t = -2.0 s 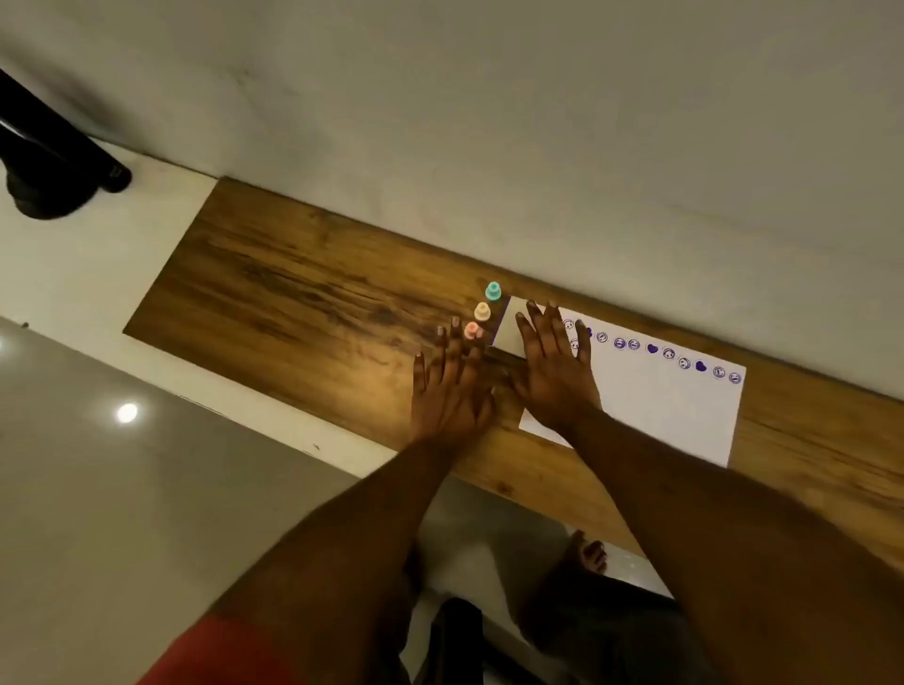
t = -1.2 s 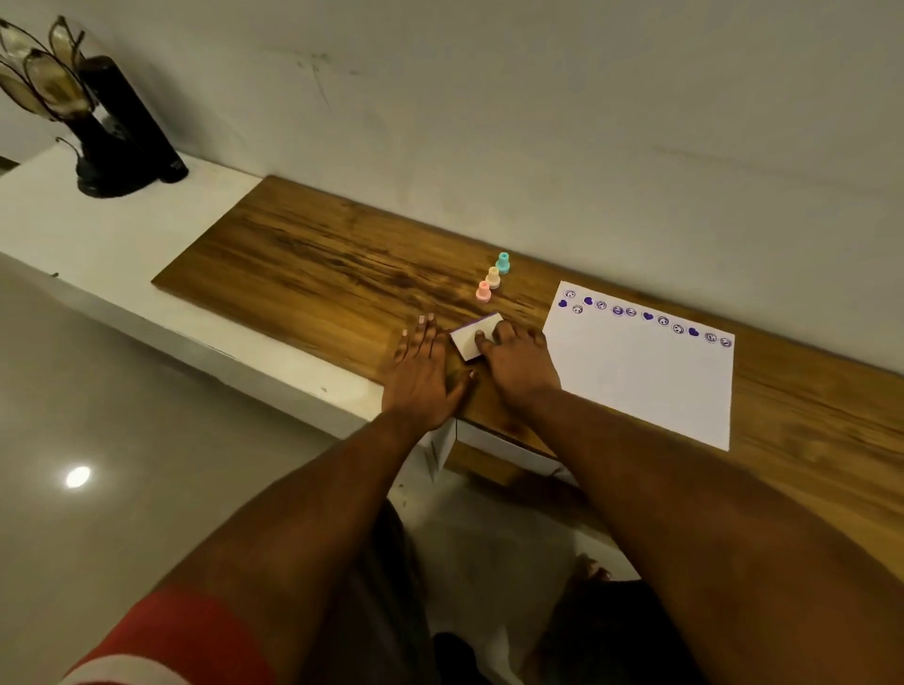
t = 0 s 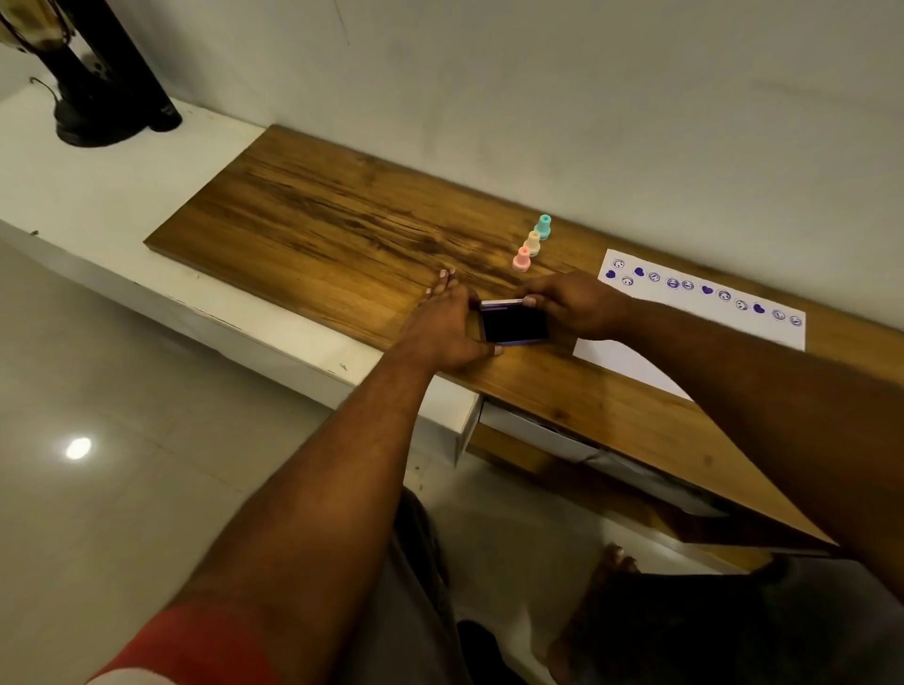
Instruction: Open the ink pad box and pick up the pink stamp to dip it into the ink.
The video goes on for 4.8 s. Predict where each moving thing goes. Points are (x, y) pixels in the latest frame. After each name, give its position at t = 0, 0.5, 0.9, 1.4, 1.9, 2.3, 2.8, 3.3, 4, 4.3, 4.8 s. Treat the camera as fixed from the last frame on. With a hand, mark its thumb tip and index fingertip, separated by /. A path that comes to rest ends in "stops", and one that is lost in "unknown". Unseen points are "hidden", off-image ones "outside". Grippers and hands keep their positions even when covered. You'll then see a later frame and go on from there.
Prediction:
purple ink pad box with white lid: (514, 321) (509, 303) (507, 304) (502, 303) (478, 306) (478, 306) (478, 306) (478, 306) (478, 306) (497, 314) (507, 312)
pink stamp: (521, 258) (521, 258) (521, 258) (521, 258) (514, 251) (453, 264) (455, 295) (455, 294) (491, 283) (525, 314) (520, 245)
left hand: (498, 349)/(475, 298) (498, 349)/(468, 288) (496, 348)/(468, 288) (498, 347)/(469, 289) (473, 296)/(446, 276) (446, 302)/(427, 267) (448, 305)/(442, 281) (448, 308)/(440, 282) (458, 306)/(451, 289) (502, 324)/(484, 275) (509, 342)/(498, 300)
right hand: (528, 301)/(517, 302) (521, 268)/(518, 263) (522, 279)/(516, 267) (536, 256)/(537, 246) (508, 246)/(517, 242) (451, 259)/(457, 261) (447, 291)/(456, 292) (447, 289)/(463, 296) (489, 284)/(495, 273) (522, 316)/(527, 303) (515, 244)/(521, 239)

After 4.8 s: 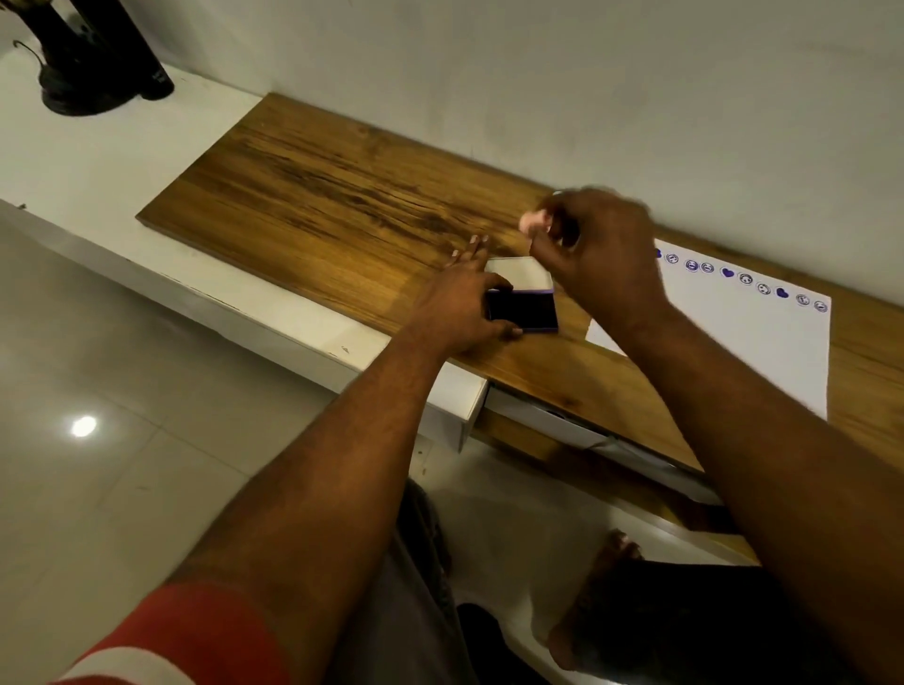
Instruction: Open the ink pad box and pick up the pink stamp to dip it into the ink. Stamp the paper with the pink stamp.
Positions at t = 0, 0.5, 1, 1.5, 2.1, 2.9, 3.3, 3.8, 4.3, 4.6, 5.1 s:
pink stamp: (534, 222) (523, 301) (561, 268) (679, 262) (674, 261) (667, 259) (666, 259) (728, 254) (693, 247) (660, 200) (503, 261)
left hand: (519, 326)/(507, 282) (518, 326)/(506, 282) (535, 317)/(519, 259) (663, 324)/(639, 262) (667, 331)/(646, 270) (667, 333)/(646, 280) (667, 333)/(647, 280) (665, 336)/(646, 282) (665, 336)/(647, 280) (652, 299)/(624, 250) (469, 284)/(449, 231)
right hand: (530, 221)/(536, 216) (520, 303)/(524, 298) (556, 270)/(558, 267) (674, 264)/(681, 266) (667, 261)/(675, 260) (669, 263)/(670, 257) (666, 261)/(670, 252) (726, 250)/(717, 257) (686, 242)/(687, 251) (657, 197)/(657, 202) (500, 266)/(501, 255)

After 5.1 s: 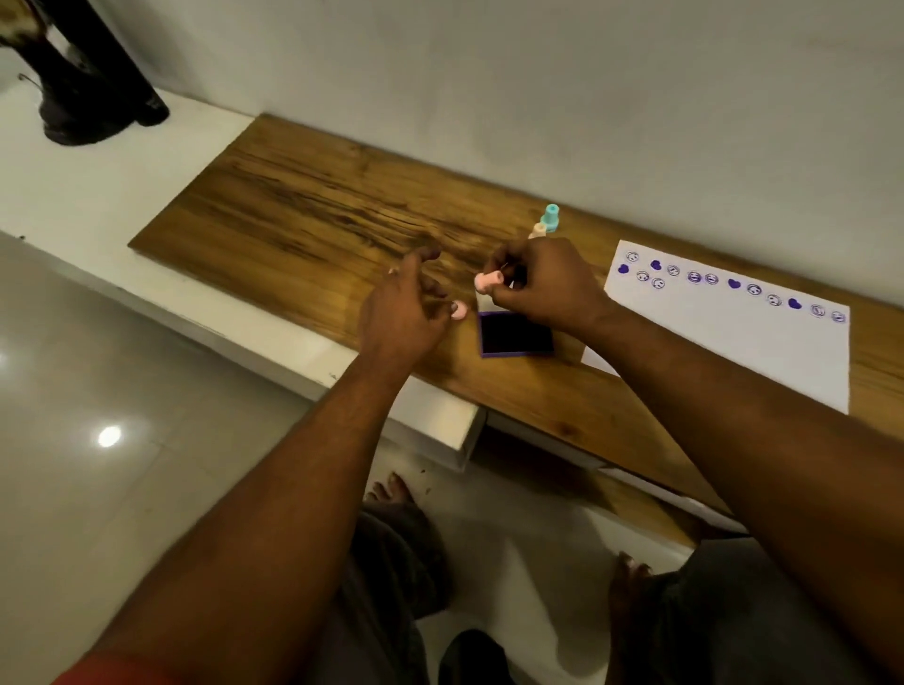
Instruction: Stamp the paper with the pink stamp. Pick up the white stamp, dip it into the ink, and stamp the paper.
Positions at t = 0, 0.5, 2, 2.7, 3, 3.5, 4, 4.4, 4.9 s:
pink stamp: (489, 281) (461, 301) (445, 286) stops
white stamp: (538, 230) (538, 230) hidden (545, 245) (575, 272) (525, 271) (507, 269) (480, 278) (449, 304)
left hand: (456, 305)/(433, 251) (462, 313)/(440, 253) (452, 293)/(431, 244) (457, 303)/(423, 225) (482, 288)/(444, 211) (525, 286)/(510, 265) (510, 277)/(500, 255) (485, 285)/(477, 265) (448, 319)/(438, 305)
right hand: (487, 287)/(488, 274) (460, 302)/(461, 283) (465, 270)/(471, 247) (548, 246)/(548, 227) (569, 273)/(581, 263) (520, 274)/(523, 259) (510, 254)/(523, 256) (480, 265)/(498, 282) (443, 294)/(462, 304)

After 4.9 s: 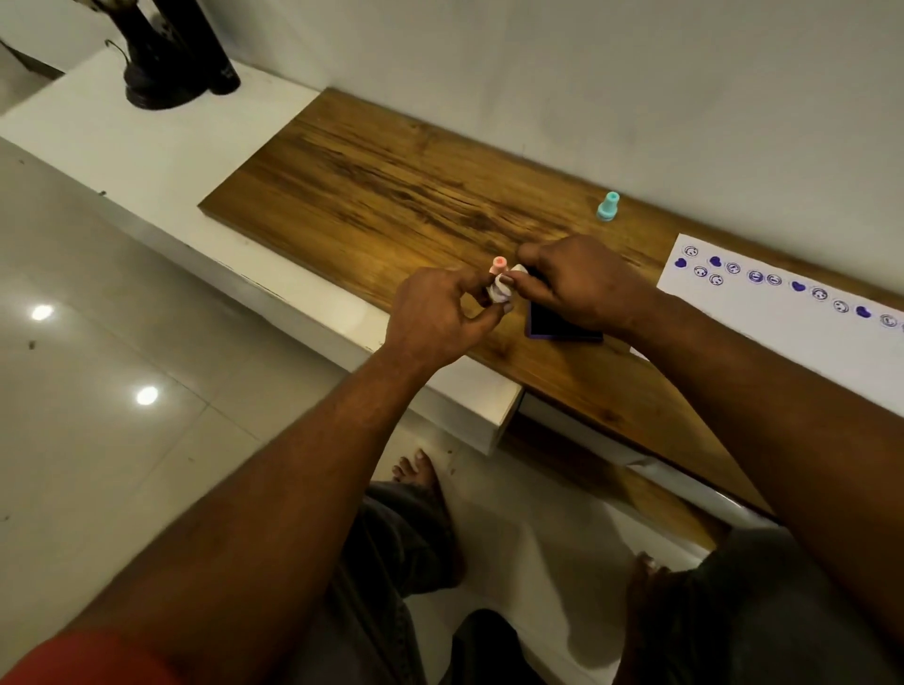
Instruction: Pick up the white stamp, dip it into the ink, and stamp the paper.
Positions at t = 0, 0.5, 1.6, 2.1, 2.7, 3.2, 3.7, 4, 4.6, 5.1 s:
purple ink pad box with white lid: (557, 322) (557, 322) (561, 297) (564, 300) (557, 294) (565, 305) stops
white stamp: (508, 282) (540, 280) (588, 294) (579, 259) (580, 290) (770, 266) (767, 273) (761, 273) (734, 273) (731, 273)
left hand: (507, 297)/(496, 283) (504, 305)/(497, 279) (569, 328)/(554, 268) (562, 324)/(547, 281) (567, 323)/(549, 271) (722, 328)/(699, 268) (730, 355)/(697, 312) stops
right hand: (505, 272)/(523, 283) (540, 270)/(555, 284) (574, 288)/(605, 299) (564, 251)/(595, 261) (568, 282)/(597, 294) (760, 256)/(793, 295) (756, 266)/(795, 304) (749, 265)/(785, 303) (734, 266)/(752, 284) (731, 265)/(747, 288)

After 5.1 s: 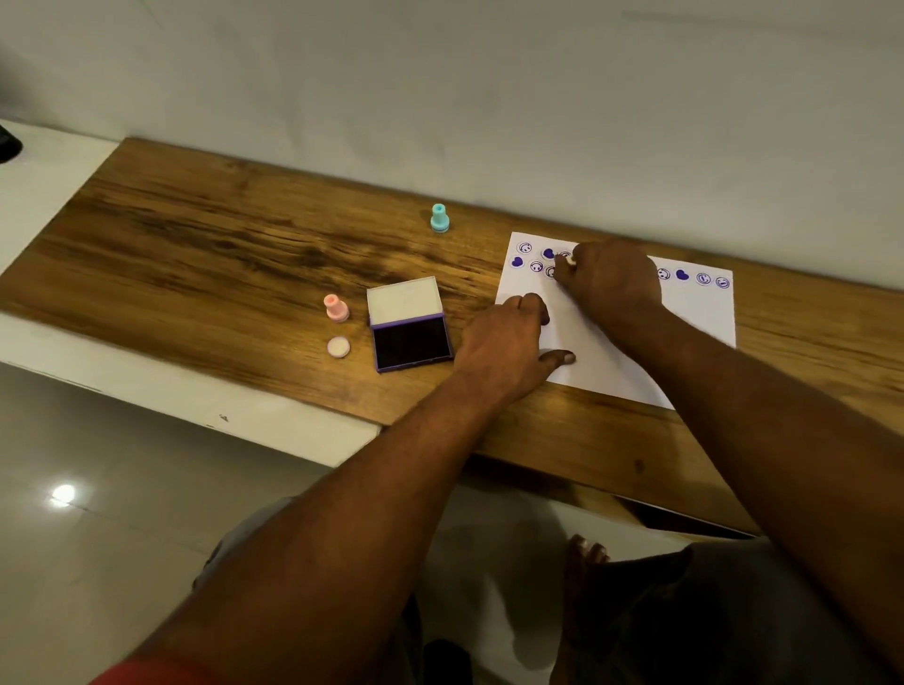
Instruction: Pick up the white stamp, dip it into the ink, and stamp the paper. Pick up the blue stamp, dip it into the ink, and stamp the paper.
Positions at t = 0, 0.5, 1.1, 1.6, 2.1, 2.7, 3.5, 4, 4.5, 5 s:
white stamp: (569, 260) (636, 207) (466, 234) (333, 322) (320, 346) (328, 341) (300, 330) stops
blue stamp: (439, 217) (439, 217) (439, 217) (439, 217) (439, 217) (439, 217) (440, 225) (454, 255) (393, 308) (395, 309)
left hand: (572, 349)/(538, 306) (572, 347)/(539, 306) (458, 311)/(439, 301) (344, 370)/(316, 341) (338, 354)/(323, 338) (339, 354)/(325, 335) (329, 331)/(304, 310) (337, 313)/(305, 285) (391, 324)/(380, 294) (393, 324)/(384, 303)
right hand: (560, 255)/(583, 273) (652, 194)/(626, 221) (460, 236)/(469, 221) (330, 320)/(326, 300) (323, 341)/(321, 322) (325, 335)/(313, 323) (432, 245)/(426, 211) (447, 255)/(439, 245) (386, 313)/(367, 297) (379, 297)/(406, 320)

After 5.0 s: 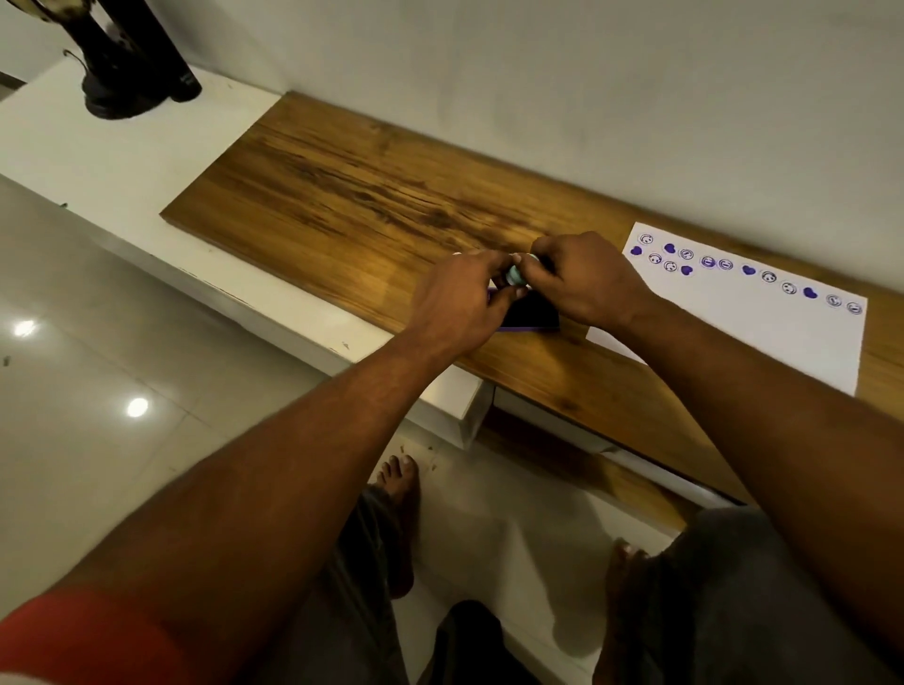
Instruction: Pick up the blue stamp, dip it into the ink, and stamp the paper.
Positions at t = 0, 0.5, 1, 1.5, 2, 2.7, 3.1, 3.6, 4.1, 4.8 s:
purple ink pad box with white lid: (531, 305) (531, 305) (531, 305) (531, 305) (517, 291) (516, 296) (517, 289) (520, 289) (565, 285) (565, 285)
blue stamp: (520, 273) (526, 269) (531, 274) (542, 277) (536, 292) (532, 253) (531, 302) (534, 302) (717, 242) (735, 262)
blue stamp cap: hidden (474, 301) (453, 313) hidden hidden hidden hidden hidden (453, 314) (453, 314)
left hand: (521, 284)/(514, 264) (477, 311)/(472, 287) (464, 318)/(454, 287) (522, 337)/(506, 275) (522, 322)/(505, 269) (518, 317)/(504, 280) (521, 317)/(506, 283) (523, 320)/(506, 279) (592, 305)/(572, 252) (693, 336)/(676, 286)
right hand: (517, 256)/(537, 281) (522, 261)/(536, 278) (526, 265)/(535, 279) (537, 268)/(552, 282) (528, 282)/(548, 296) (513, 243)/(538, 253) (528, 308)/(545, 293) (523, 301)/(543, 292) (714, 230)/(720, 271) (718, 255)/(744, 289)

